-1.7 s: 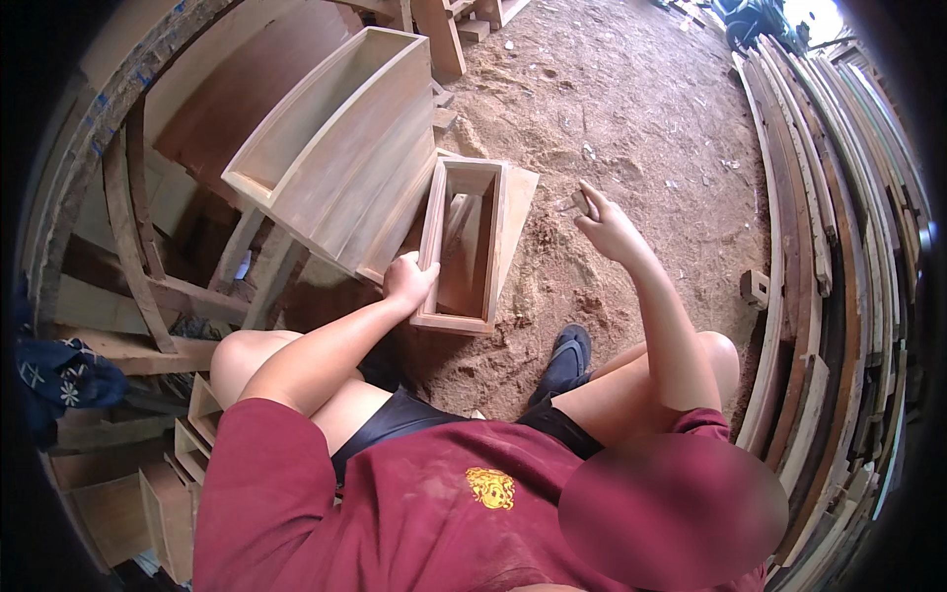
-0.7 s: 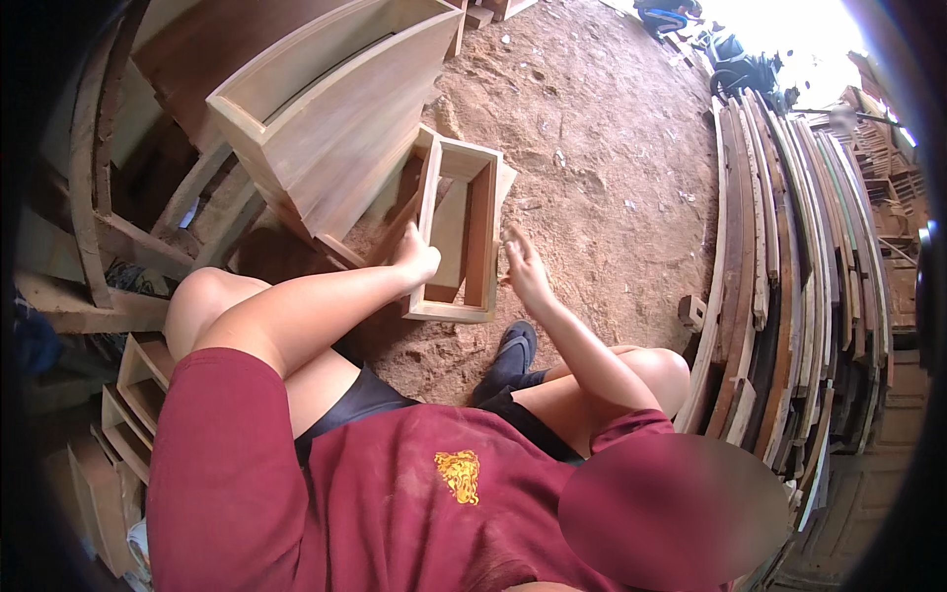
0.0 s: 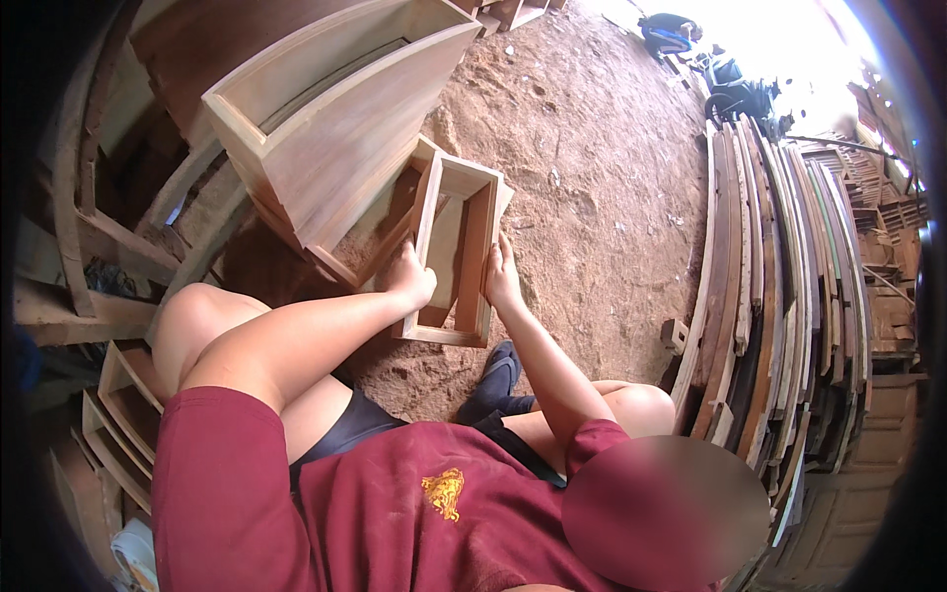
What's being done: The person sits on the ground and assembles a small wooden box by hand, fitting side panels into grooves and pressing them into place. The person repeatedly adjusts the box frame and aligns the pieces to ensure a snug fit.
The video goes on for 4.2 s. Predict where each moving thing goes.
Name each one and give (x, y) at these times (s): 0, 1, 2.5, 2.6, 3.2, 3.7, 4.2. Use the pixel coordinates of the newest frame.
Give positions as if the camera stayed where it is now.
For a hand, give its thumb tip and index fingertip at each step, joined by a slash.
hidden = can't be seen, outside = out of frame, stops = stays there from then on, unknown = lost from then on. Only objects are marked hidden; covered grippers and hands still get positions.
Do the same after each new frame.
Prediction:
small piece of sandpaper: hidden hidden (498, 289) (496, 291) (497, 266) (496, 259) (490, 254)
right hand: (496, 245)/(501, 232) (501, 204)/(509, 195) (497, 296)/(509, 278) (496, 298)/(502, 284) (485, 283)/(505, 255) (483, 274)/(503, 250) (479, 271)/(496, 246)

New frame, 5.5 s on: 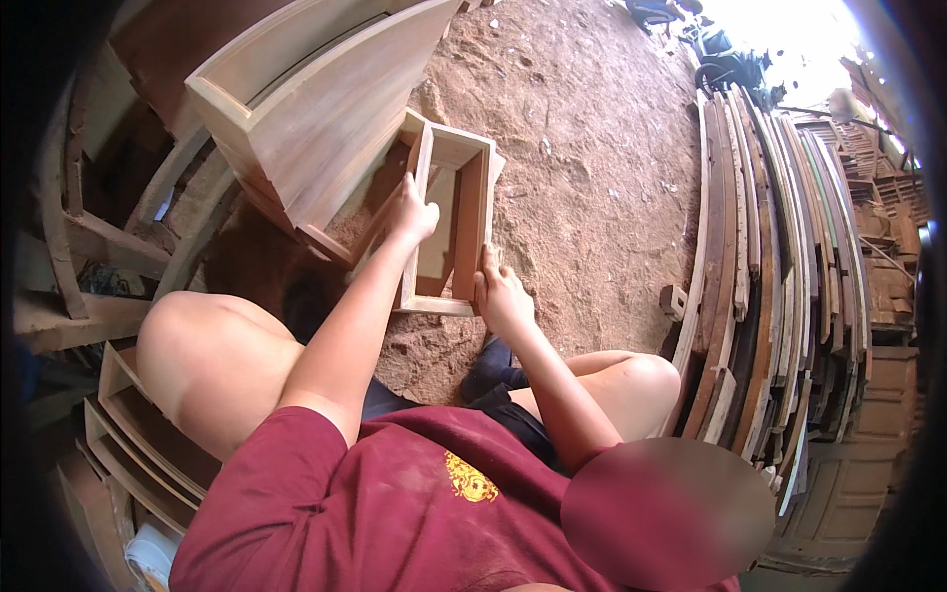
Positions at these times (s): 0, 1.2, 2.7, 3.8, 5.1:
small piece of sandpaper: (487, 258) (487, 163) (493, 224) (491, 239) (492, 261)
right hand: (479, 274)/(491, 246) (487, 170)/(499, 153) (487, 235)/(499, 213) (485, 252)/(497, 227) (487, 278)/(497, 248)

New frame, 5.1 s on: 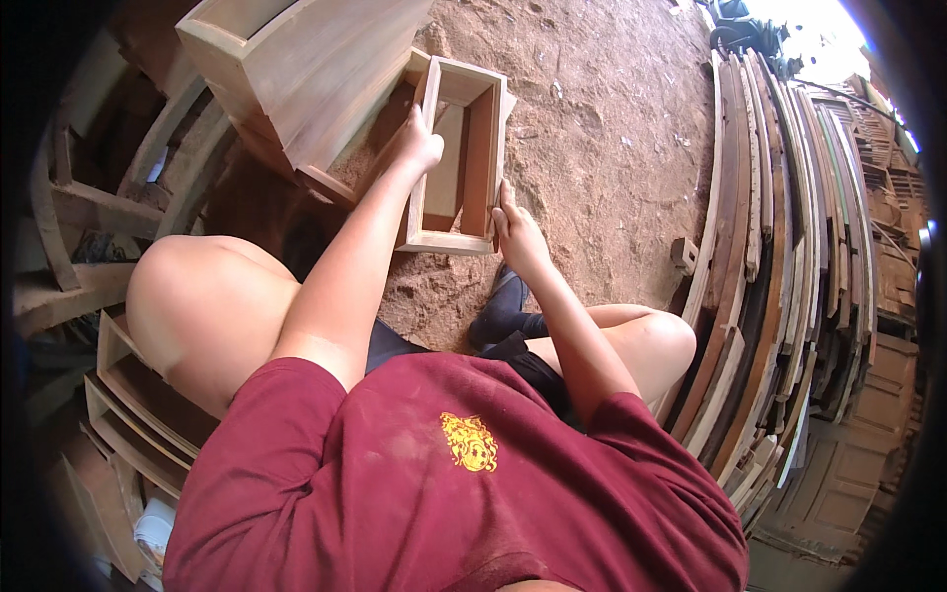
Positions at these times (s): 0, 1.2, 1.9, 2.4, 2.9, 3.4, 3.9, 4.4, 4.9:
small piece of sandpaper: (500, 197) (496, 169) (498, 214) (498, 214) (502, 209) (499, 224) (502, 214) (499, 225) (509, 221)
right hand: (495, 214)/(506, 184) (489, 177)/(504, 157) (493, 223)/(507, 194) (496, 223)/(505, 201) (492, 224)/(506, 201) (493, 230)/(506, 208) (496, 227)/(508, 205) (491, 234)/(506, 212) (503, 238)/(514, 215)

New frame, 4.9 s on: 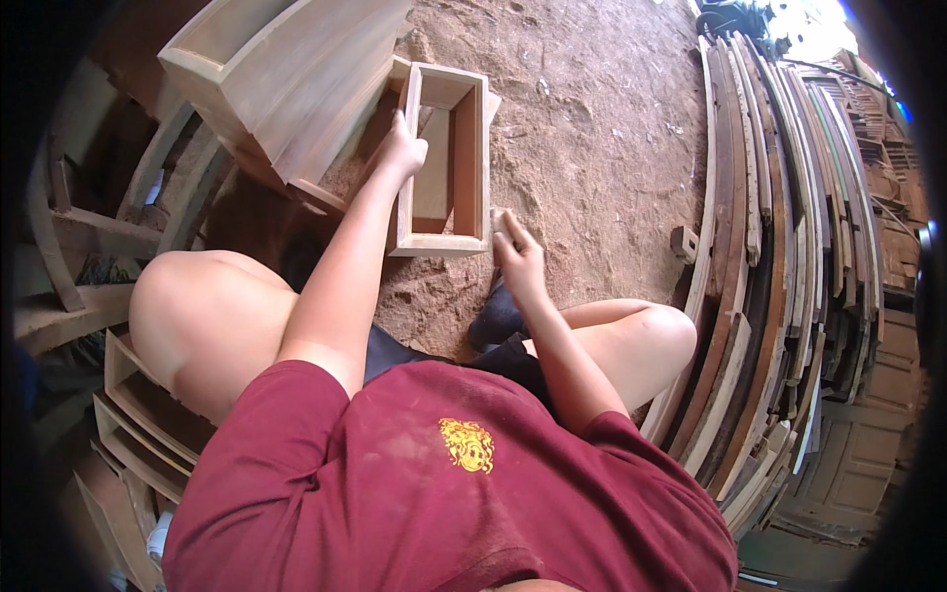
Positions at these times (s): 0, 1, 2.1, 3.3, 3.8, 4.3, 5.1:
small piece of sandpaper: (500, 221) (487, 234) (483, 215) (479, 218) (480, 232) (480, 218) (472, 229)
right hand: (494, 238)/(504, 214) (485, 231)/(490, 219) (479, 228)/(487, 212) (471, 224)/(489, 207) (472, 234)/(492, 215) stops

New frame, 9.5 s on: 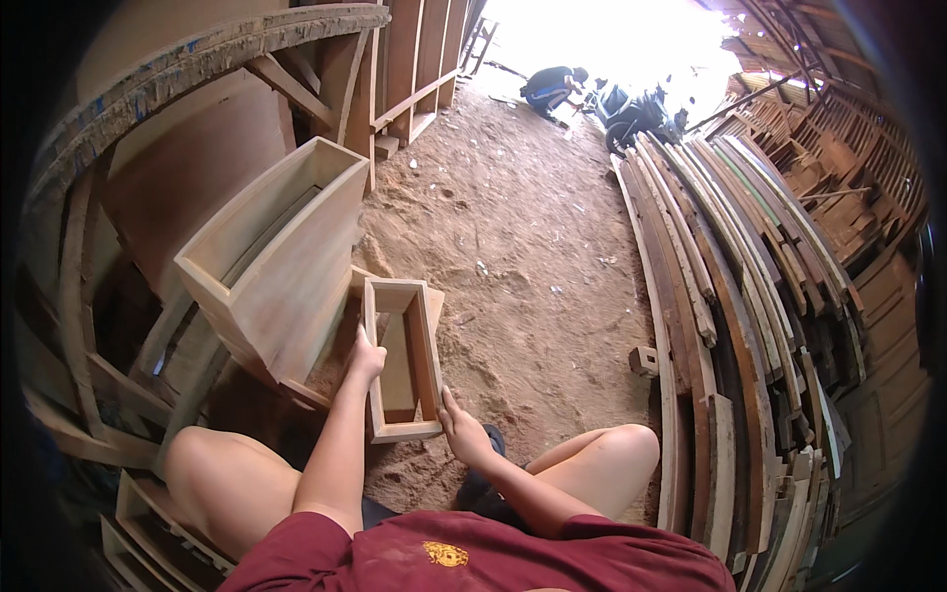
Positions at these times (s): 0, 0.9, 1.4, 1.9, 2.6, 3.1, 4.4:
right hand: (444, 413)/(451, 387) (440, 408)/(442, 384) (444, 417)/(445, 393) (443, 412)/(444, 387) (446, 414)/(453, 387) (445, 425)/(450, 404) (440, 446)/(448, 404)

